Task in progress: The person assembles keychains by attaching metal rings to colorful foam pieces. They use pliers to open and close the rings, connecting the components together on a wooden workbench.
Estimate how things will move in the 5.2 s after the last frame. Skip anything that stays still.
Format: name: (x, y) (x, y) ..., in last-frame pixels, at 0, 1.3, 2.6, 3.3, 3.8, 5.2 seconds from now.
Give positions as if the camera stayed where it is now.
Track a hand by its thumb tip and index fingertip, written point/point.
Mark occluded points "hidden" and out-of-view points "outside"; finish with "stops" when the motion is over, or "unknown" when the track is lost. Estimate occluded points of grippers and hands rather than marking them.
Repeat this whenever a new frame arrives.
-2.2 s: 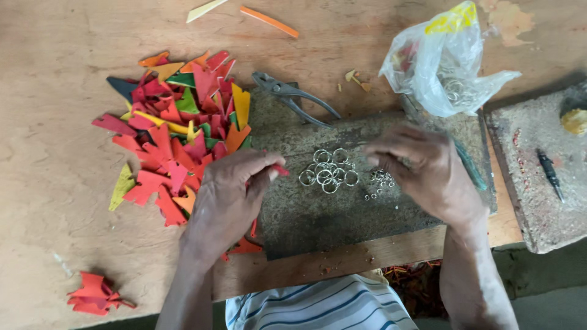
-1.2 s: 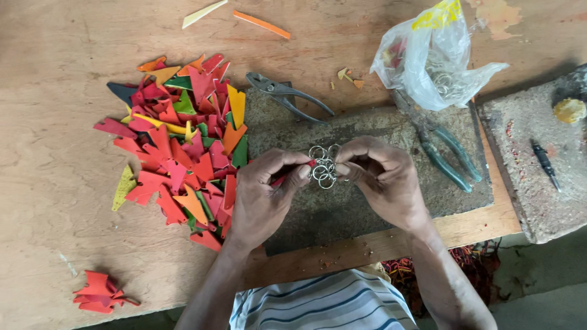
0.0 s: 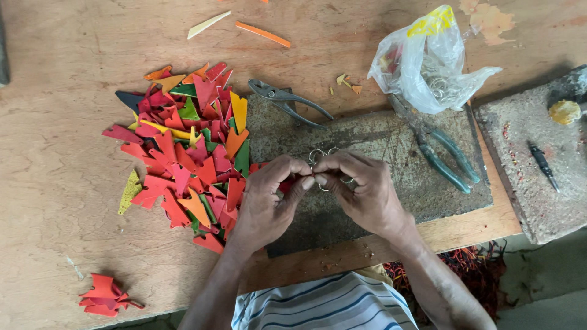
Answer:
red foam piece: (285, 186) (292, 212) (293, 196) (283, 192) (282, 193) (313, 201)
teal-handled pliers: (428, 139) (428, 139) (428, 139) (439, 137) (440, 137) (378, 180)
small metal jump ring: (313, 171) (319, 183) (302, 174) (296, 165) (294, 164) (330, 169)
left hand: (314, 180)/(304, 173) (316, 193)/(318, 186) (292, 179)/(290, 161) (286, 169)/(282, 155) (283, 169)/(280, 156) (319, 180)/(317, 162)
right hand: (324, 179)/(320, 172) (328, 200)/(331, 186) (411, 169)/(434, 119) (442, 149)/(443, 143) (446, 151)/(447, 136) (397, 189)/(382, 156)

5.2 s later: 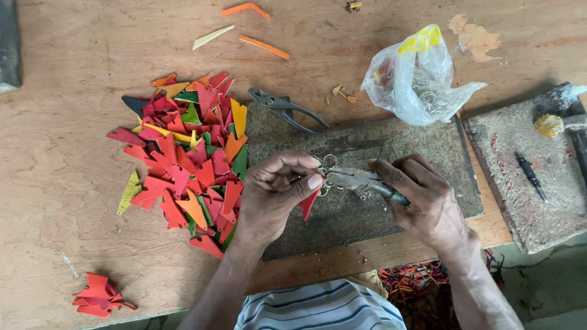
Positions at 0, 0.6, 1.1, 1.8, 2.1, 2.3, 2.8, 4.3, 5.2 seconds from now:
red foam piece: (308, 202) (316, 198) (301, 196) (299, 200) (298, 198) (292, 193) (294, 196) (286, 195) (286, 198)
teal-handled pliers: (369, 182) (373, 181) (381, 158) (377, 135) stops
small metal jump ring: (325, 172) (329, 170) (326, 168) (325, 174) (322, 171) (315, 167) (317, 168) (305, 162) (307, 165)
left hand: (314, 181)/(312, 164) (319, 179)/(321, 165) (314, 172)/(314, 166) (314, 175)/(316, 170) (312, 174)/(313, 167) (304, 171)/(303, 164) (306, 171)/(307, 165) (298, 168)/(295, 159) (307, 174)/(312, 165)
right hand: (389, 193)/(375, 160) (389, 188)/(385, 164) (384, 168)/(391, 144) (380, 172)/(372, 169) (373, 187)/(367, 184) (371, 172)/(372, 166) (351, 165)/(337, 166) (318, 164)/(310, 154) (326, 175)/(299, 162)

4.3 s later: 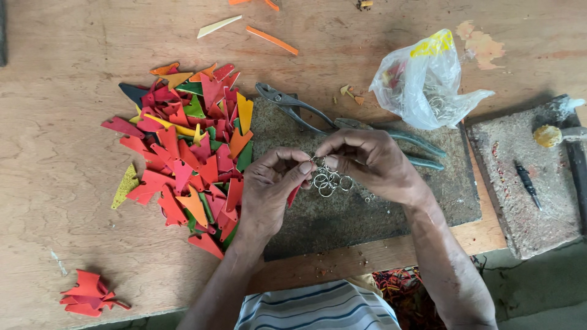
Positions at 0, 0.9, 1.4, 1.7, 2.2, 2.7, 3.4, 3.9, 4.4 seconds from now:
red foam piece: (293, 194) (293, 198) (292, 200) (297, 199) hidden hidden (305, 188) (296, 199) (301, 190)
left hand: (307, 167)/(304, 159) (315, 174)/(320, 165) (309, 173)/(310, 163) (311, 173)/(311, 163) (310, 171)/(310, 160) (313, 170)/(311, 161) (306, 172)/(307, 166) stops
right hand: (328, 164)/(320, 154) (337, 177)/(312, 162) (335, 164)/(336, 158) (332, 162)/(329, 162) (327, 159)/(323, 163) (326, 159)/(325, 164) (330, 168)/(324, 158) (322, 176)/(320, 160) (326, 175)/(327, 164)

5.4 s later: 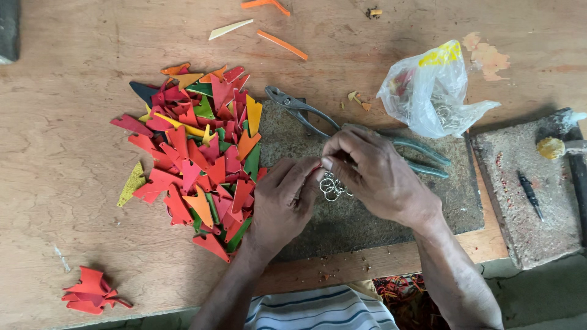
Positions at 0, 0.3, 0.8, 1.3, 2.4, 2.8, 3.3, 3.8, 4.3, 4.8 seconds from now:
red foam piece: (318, 168) (320, 174) (312, 166) (287, 173) (295, 175) (295, 175) (294, 175) hidden hidden hidden
gray metal slip-joint pliers: (296, 106) (296, 106) (296, 106) (296, 106) (333, 196) (336, 202) (335, 202) (340, 204) stops
small metal jump ring: hidden hidden hidden (313, 156) (320, 163) (319, 170) stops
left hand: (320, 173)/(317, 159) (323, 173)/(320, 152) (314, 167)/(311, 158) (307, 164)/(306, 153) (312, 174)/(313, 158) (313, 174)/(316, 163) stops
right hand: (325, 164)/(332, 156) (323, 158)/(329, 151) (321, 160)/(325, 152) (292, 129)/(304, 88) (338, 216)/(313, 214) (338, 219)/(317, 224) (342, 218)/(326, 233) (343, 221)/(326, 228) (349, 221)/(330, 239) (350, 221)/(333, 245)

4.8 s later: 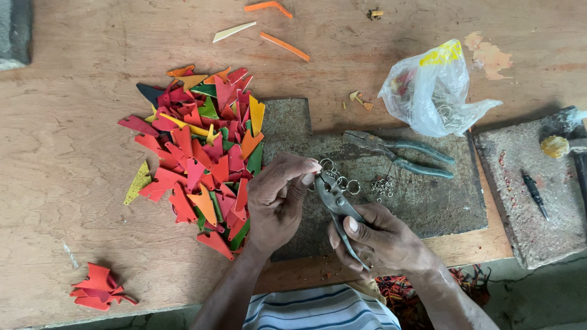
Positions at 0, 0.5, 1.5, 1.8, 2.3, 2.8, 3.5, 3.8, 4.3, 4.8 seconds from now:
red foam piece: hidden (315, 179) (315, 171) hidden hidden hidden (286, 180) (284, 180) hidden hidden
gray metal slip-joint pliers: (338, 204) (337, 208) (348, 199) (350, 201) (355, 208) (355, 208) (353, 191) (372, 177) (381, 148) (385, 138)
small metal jump ring: (320, 173) (321, 178) (322, 170) (326, 173) (330, 181) (330, 180) (319, 173) (324, 174) (333, 175) (336, 179)
left hand: (314, 174)/(315, 164) (313, 175)/(317, 170) (313, 173)/(318, 165) (315, 179)/(325, 163) (310, 187)/(331, 172) (312, 198)/(329, 173) (307, 176)/(314, 171) (307, 168)/(318, 164) (321, 192)/(328, 170) (327, 192)/(328, 179)
right hand: (351, 220)/(335, 244) (357, 222)/(331, 246) (354, 216)/(342, 226) (356, 218)/(342, 231) (365, 223)/(351, 240) (366, 226)/(358, 243) (364, 210)/(346, 217) (356, 211)/(354, 199) (340, 182)/(352, 168) (353, 179)/(362, 165)

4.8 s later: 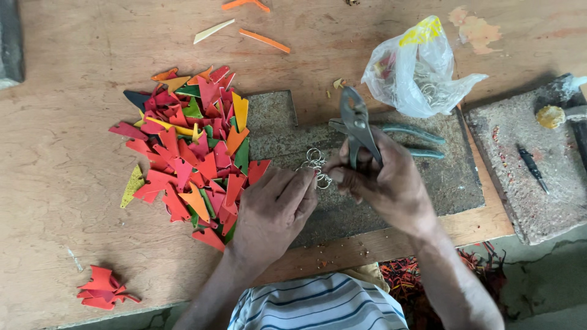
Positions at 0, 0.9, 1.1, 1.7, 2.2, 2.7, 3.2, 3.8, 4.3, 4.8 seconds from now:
red foam piece: hidden hidden hidden (319, 186) (328, 193) (333, 199) (332, 199) (340, 205) (338, 202) (336, 198)
gray metal slip-joint pliers: (359, 126) (382, 137) (374, 133) (371, 144) (350, 187) (345, 192) (344, 189) (347, 191) (353, 191) (361, 169)
small metal jump ring: (319, 171) (331, 175) (332, 177) (326, 188) (331, 192) (338, 197) (338, 196) (346, 202) (352, 205) (341, 198)
left hand: (312, 186)/(310, 173) (321, 193)/(324, 168) (324, 192)/(324, 176) (317, 197)/(318, 187) (327, 202)/(321, 190) (331, 207)/(325, 194) (331, 206)/(324, 193) (340, 213)/(332, 199) (346, 220)/(339, 203) (332, 211)/(327, 195)
right hand: (336, 171)/(344, 156) (346, 180)/(358, 159) (343, 184)/(356, 158) (360, 180)/(352, 172) (354, 190)/(345, 160) (326, 186)/(339, 162) (326, 180)/(340, 163) (318, 179)/(330, 169) (321, 174)/(336, 171) (336, 175)/(329, 161)

